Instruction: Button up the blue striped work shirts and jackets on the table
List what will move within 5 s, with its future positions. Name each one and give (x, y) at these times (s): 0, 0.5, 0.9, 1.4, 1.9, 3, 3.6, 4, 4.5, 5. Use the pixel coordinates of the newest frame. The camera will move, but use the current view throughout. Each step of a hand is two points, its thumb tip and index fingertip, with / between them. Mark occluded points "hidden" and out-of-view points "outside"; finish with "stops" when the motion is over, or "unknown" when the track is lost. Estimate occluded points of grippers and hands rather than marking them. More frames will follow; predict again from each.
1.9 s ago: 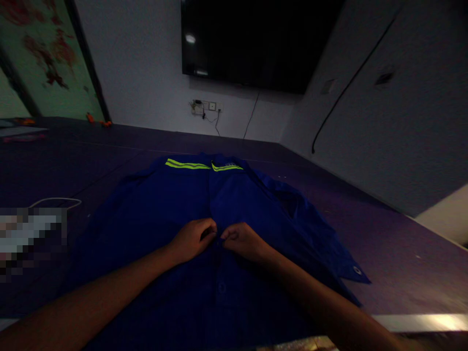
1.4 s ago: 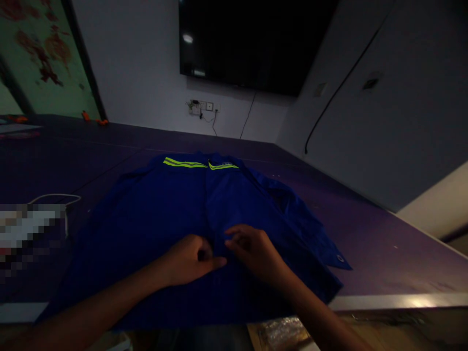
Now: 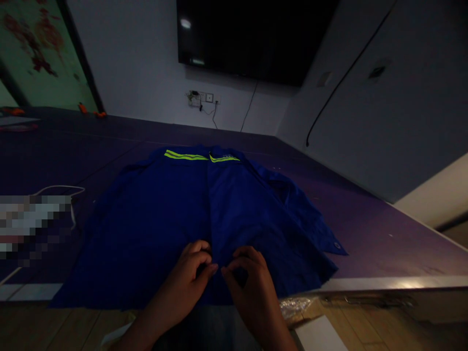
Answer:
blue work jacket with neon stripes: (211, 218) (210, 219) (210, 219) (211, 220) (211, 221) (210, 220) (212, 210) (209, 206) stops
left hand: (214, 264)/(214, 271) (206, 272)/(218, 271) (210, 271)/(220, 266) (210, 273)/(222, 266) (209, 274)/(223, 268) (190, 297)/(187, 282) (204, 165)/(207, 165) (203, 162)/(207, 160) (208, 166)/(210, 166) (206, 165)/(211, 162)
right hand: (227, 269)/(226, 273) (218, 287)/(222, 271) (228, 278)/(222, 269) (234, 281)/(223, 272) (229, 280)/(222, 273) (252, 249)/(255, 263) (213, 159)/(210, 161) (204, 160)/(209, 168) (212, 165)/(211, 167) (216, 162)/(214, 161)

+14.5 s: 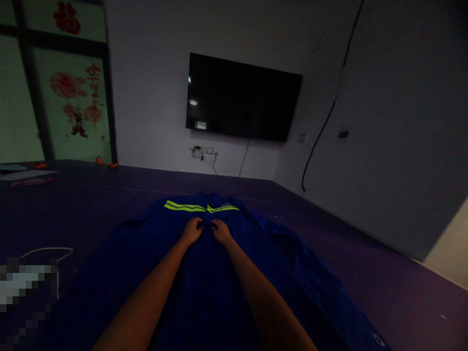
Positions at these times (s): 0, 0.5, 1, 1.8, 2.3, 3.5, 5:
right hand: (213, 229)/(209, 222) (212, 228)/(209, 224) (205, 227)/(212, 233) (211, 224)/(209, 226) (212, 225)/(208, 227) stops

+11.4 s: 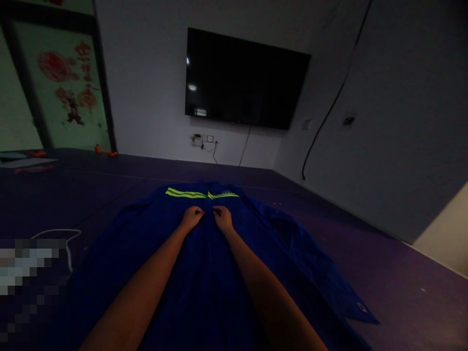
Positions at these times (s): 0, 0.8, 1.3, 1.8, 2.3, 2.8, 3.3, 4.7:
blue work jacket with neon stripes: (208, 263) (207, 275) stops
left hand: (202, 212)/(203, 215) (201, 240)/(201, 239) (204, 243)/(207, 241) (204, 242)/(207, 241) stops
right hand: (215, 213)/(212, 208) (209, 234)/(212, 237) (212, 242)/(213, 242) (216, 232)/(213, 237) (215, 232)/(212, 240) (211, 241)/(210, 240) stops

